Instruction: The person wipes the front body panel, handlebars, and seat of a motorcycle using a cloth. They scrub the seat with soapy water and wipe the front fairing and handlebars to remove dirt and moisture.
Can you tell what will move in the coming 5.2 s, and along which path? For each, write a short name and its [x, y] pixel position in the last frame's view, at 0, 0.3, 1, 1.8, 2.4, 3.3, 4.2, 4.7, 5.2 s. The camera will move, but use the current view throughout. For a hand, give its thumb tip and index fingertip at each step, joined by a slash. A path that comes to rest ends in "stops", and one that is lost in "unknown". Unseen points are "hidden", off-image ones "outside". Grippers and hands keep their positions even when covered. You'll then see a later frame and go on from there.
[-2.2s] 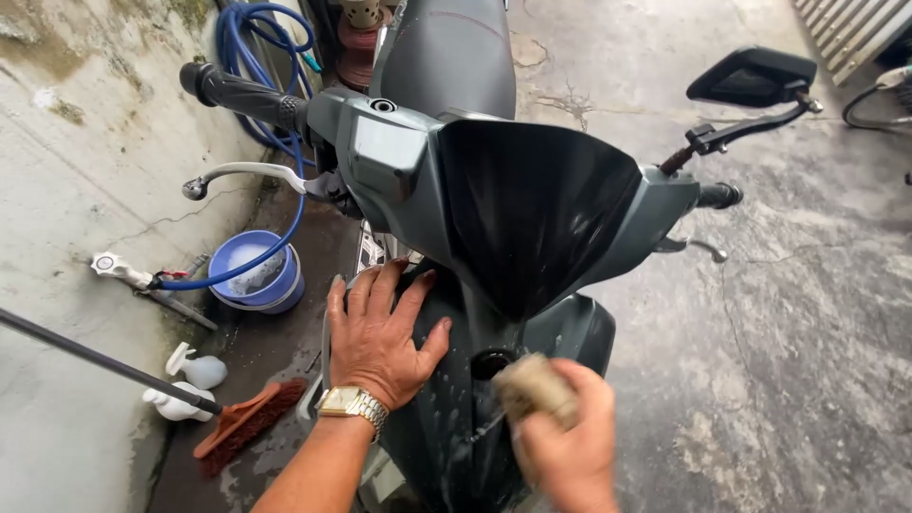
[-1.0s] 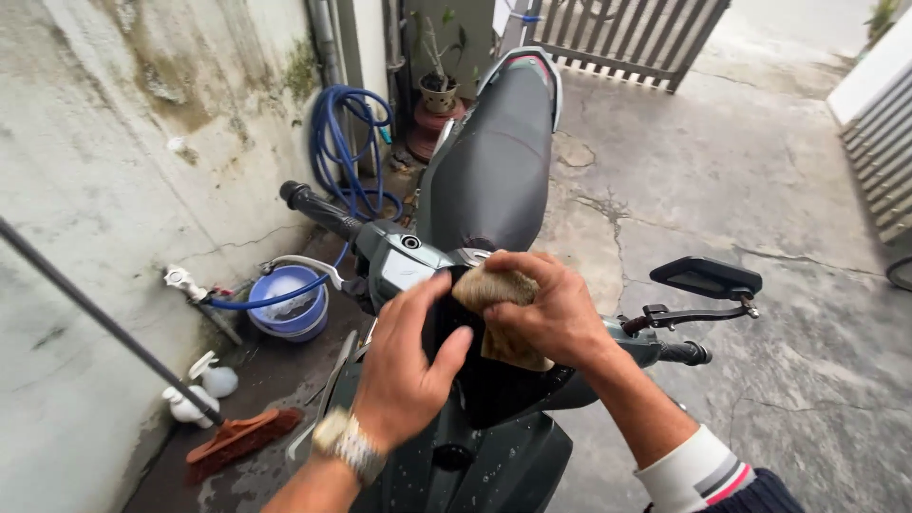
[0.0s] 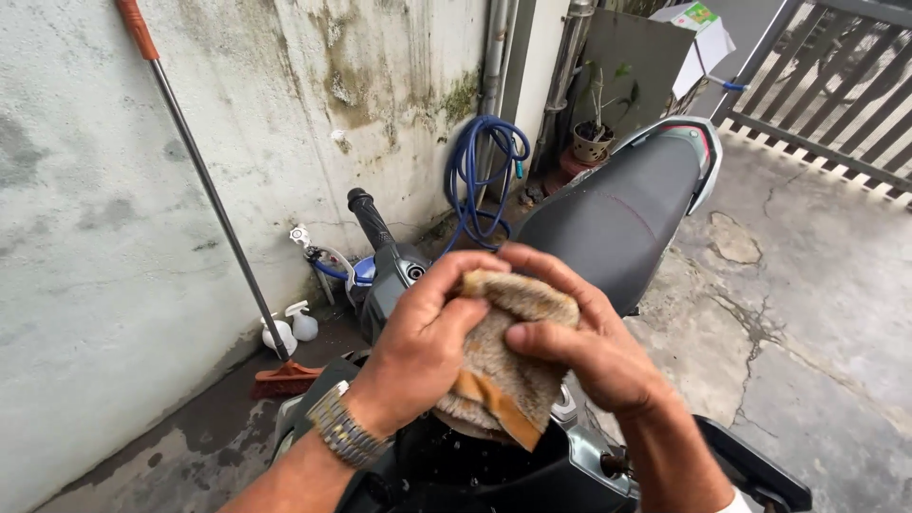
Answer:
beige cloth with orange trim: [506, 349] [460, 359] [458, 322] [459, 341] [440, 335] [503, 333] [502, 334] [506, 329] [472, 313]
left hand: [480, 301]/[507, 282] [426, 314]/[428, 292] [476, 243]/[468, 237] [516, 335]/[530, 292] [395, 275]/[410, 259] [465, 330]/[461, 296] [485, 364]/[449, 335] [496, 365]/[459, 337] [490, 362]/[441, 358]
right hand: [515, 338]/[500, 255] [476, 338]/[487, 354] [493, 333]/[493, 329] [430, 435]/[462, 391] [416, 394]/[439, 301] [481, 347]/[498, 346] [507, 369]/[510, 344] [524, 355]/[499, 317] [494, 336]/[466, 302]

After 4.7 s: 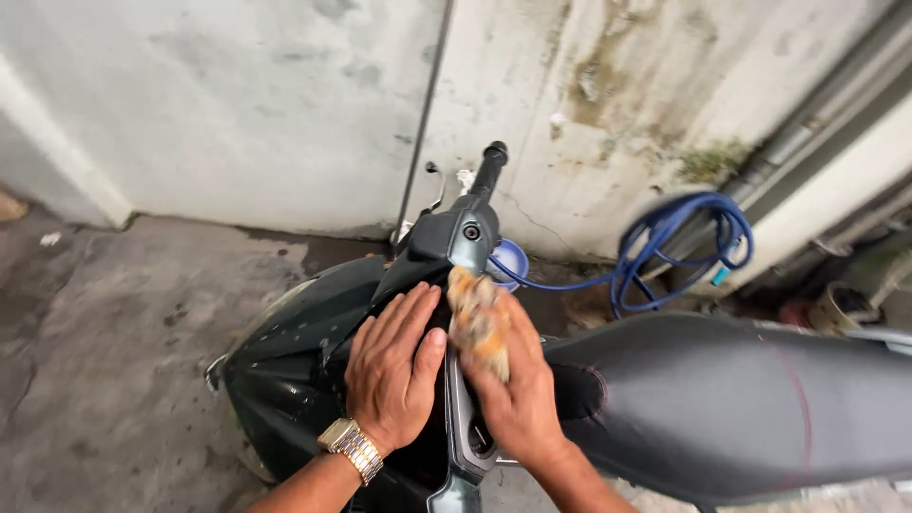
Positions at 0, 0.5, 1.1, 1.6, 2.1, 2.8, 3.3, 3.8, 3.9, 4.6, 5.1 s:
beige cloth with orange trim: [477, 319] [462, 279] [444, 248] [459, 214] [474, 202] [488, 345] [660, 334] [669, 369] [680, 367] [724, 346] [724, 369]
left hand: [437, 335]/[437, 290] [435, 328]/[416, 299] [462, 342]/[411, 313] [460, 344]/[405, 317] [463, 342]/[418, 313] [462, 357]/[434, 315] [671, 357]/[647, 332] [669, 379]/[636, 357] [687, 374]/[635, 354] [705, 364]/[665, 342] [777, 377]/[759, 345]
right hand: [469, 354]/[482, 304] [463, 315]/[466, 266] [465, 275]/[446, 220] [468, 249]/[460, 202] [471, 210]/[461, 207] [513, 394]/[501, 342] [655, 354]/[666, 324] [690, 379]/[701, 350] [698, 377]/[692, 356] [769, 362]/[728, 326] [776, 350]/[763, 343]

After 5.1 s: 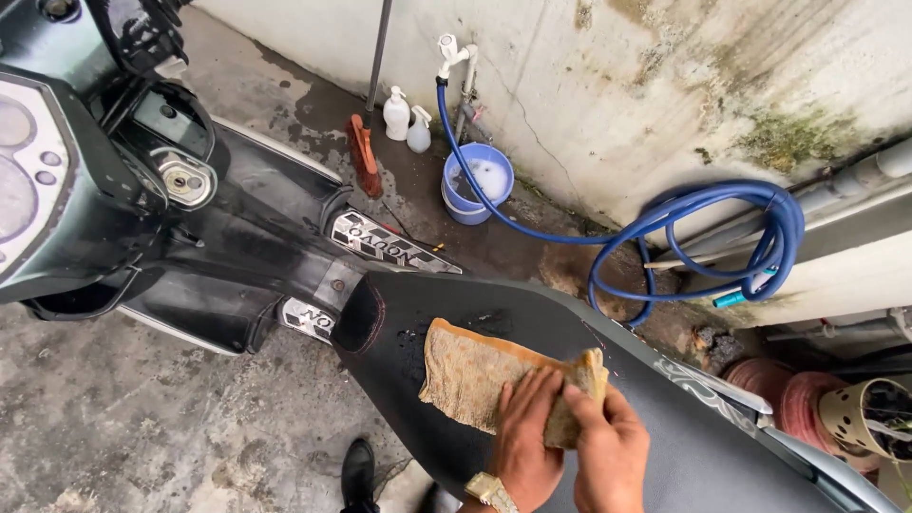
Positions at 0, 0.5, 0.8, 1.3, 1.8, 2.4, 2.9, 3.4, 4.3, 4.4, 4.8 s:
beige cloth with orange trim: [496, 379] [467, 387] [474, 377] [462, 324] [429, 270] [415, 273] [367, 280] [372, 370] [444, 307] [498, 309] [538, 311]
left hand: [554, 423]/[558, 375] [438, 410]/[439, 419] [522, 404]/[473, 351] [505, 353]/[499, 307] [453, 276]/[430, 276] [424, 288]/[426, 274] [375, 276]/[376, 282] [382, 369]/[345, 342] [494, 298]/[477, 288] [533, 314]/[524, 302] [569, 297]/[568, 305]
right hand: [573, 391]/[574, 378] [583, 369]/[615, 355] [588, 350]/[613, 351] [585, 347]/[610, 346] [590, 345]/[614, 344] [597, 350]/[614, 341] [602, 344]/[611, 336] unknown

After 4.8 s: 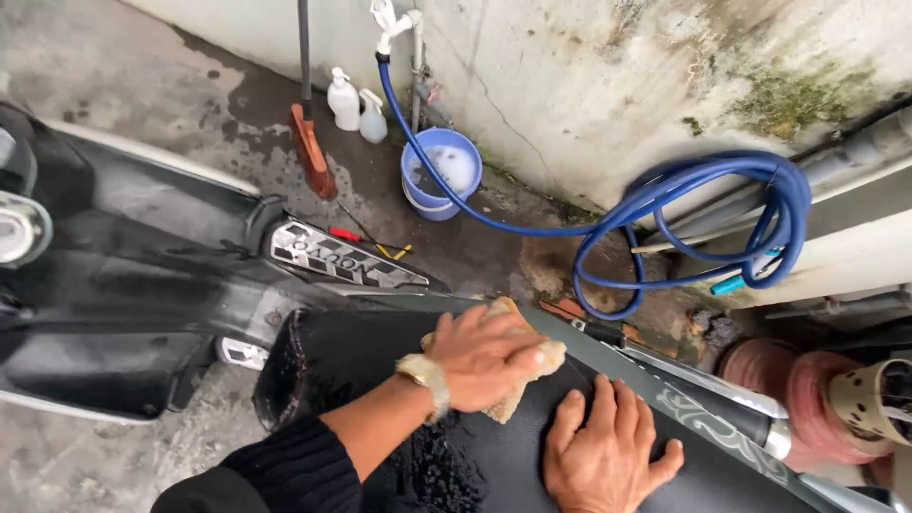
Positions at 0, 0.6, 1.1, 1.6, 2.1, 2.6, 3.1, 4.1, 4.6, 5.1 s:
beige cloth with orange trim: [502, 356] [514, 398] [433, 349] [420, 388] [403, 332] [329, 397] [385, 498] [344, 493] [635, 479] outside
left hand: [540, 341]/[542, 341] [552, 415]/[549, 370] [454, 338]/[435, 324] [448, 400]/[443, 347] [429, 334]/[405, 316] [369, 410]/[330, 371] [417, 481]/[350, 468] [364, 475]/[300, 468] outside/[690, 481] [616, 463]/[509, 413]
right hand: [572, 394]/[598, 378] [581, 400]/[598, 381] [581, 398]/[595, 383] [582, 399]/[596, 382] [580, 399]/[594, 383] [584, 397]/[599, 386] [570, 394]/[601, 378] [581, 401]/[597, 383] [697, 506]/[707, 462] outside

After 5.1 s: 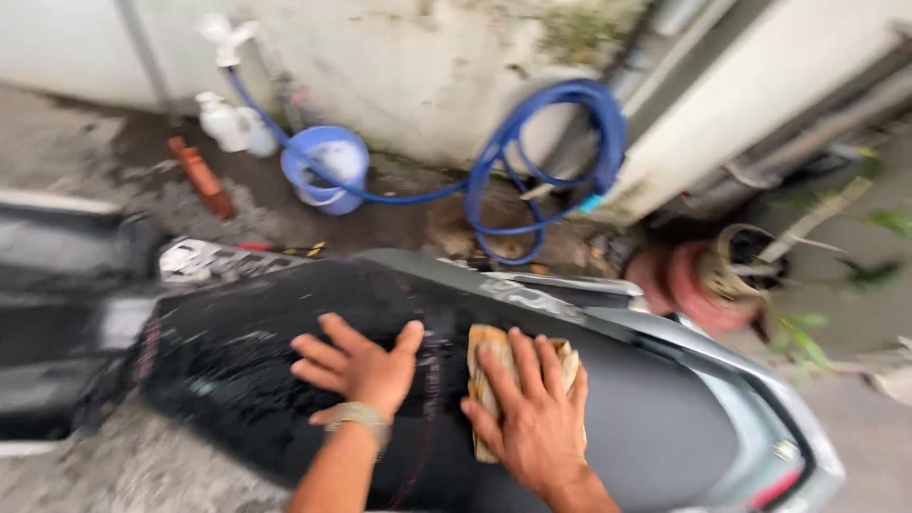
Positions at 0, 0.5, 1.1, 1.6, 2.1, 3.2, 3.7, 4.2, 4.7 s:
beige cloth with orange trim: [519, 385] [698, 434] [592, 389] [546, 348] [463, 298] [616, 442] [607, 422] [643, 425] [571, 431]
left hand: [410, 324]/[328, 314] [446, 318]/[349, 290] [456, 341]/[328, 303] unknown
right hand: [473, 391]/[496, 342] [608, 425]/[639, 385] [547, 391]/[585, 346] [568, 291]/[633, 287] [492, 205]/[553, 199] [611, 429]/[665, 435] [595, 406]/[646, 411] [594, 405]/[644, 402] [564, 429]/[611, 419]

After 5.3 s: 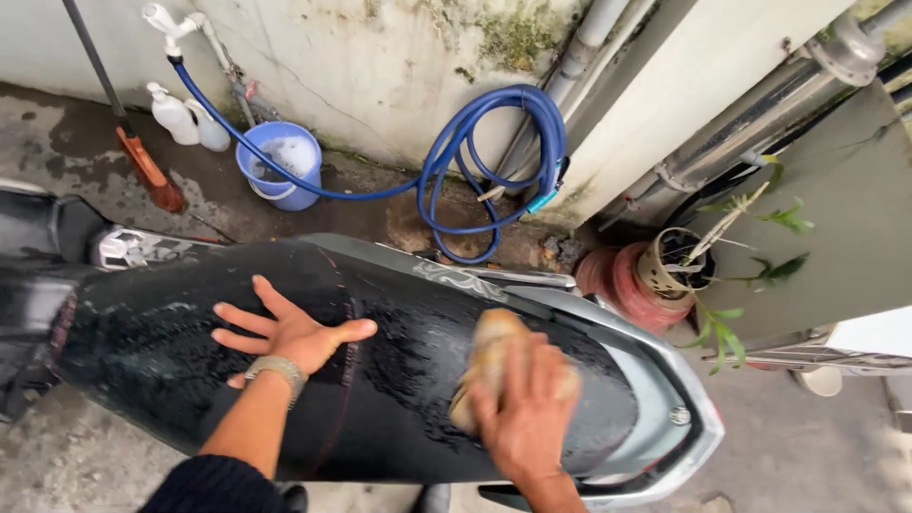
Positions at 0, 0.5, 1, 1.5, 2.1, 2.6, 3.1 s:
beige cloth with orange trim: [506, 370] [529, 392] [559, 426] [568, 423] [444, 463] [569, 404] [517, 387]
right hand: [488, 380]/[521, 346] [551, 391]/[551, 360] [608, 347]/[597, 307] [614, 339]/[602, 300] [602, 326]/[597, 291] [612, 339]/[605, 303] [606, 333]/[602, 303]

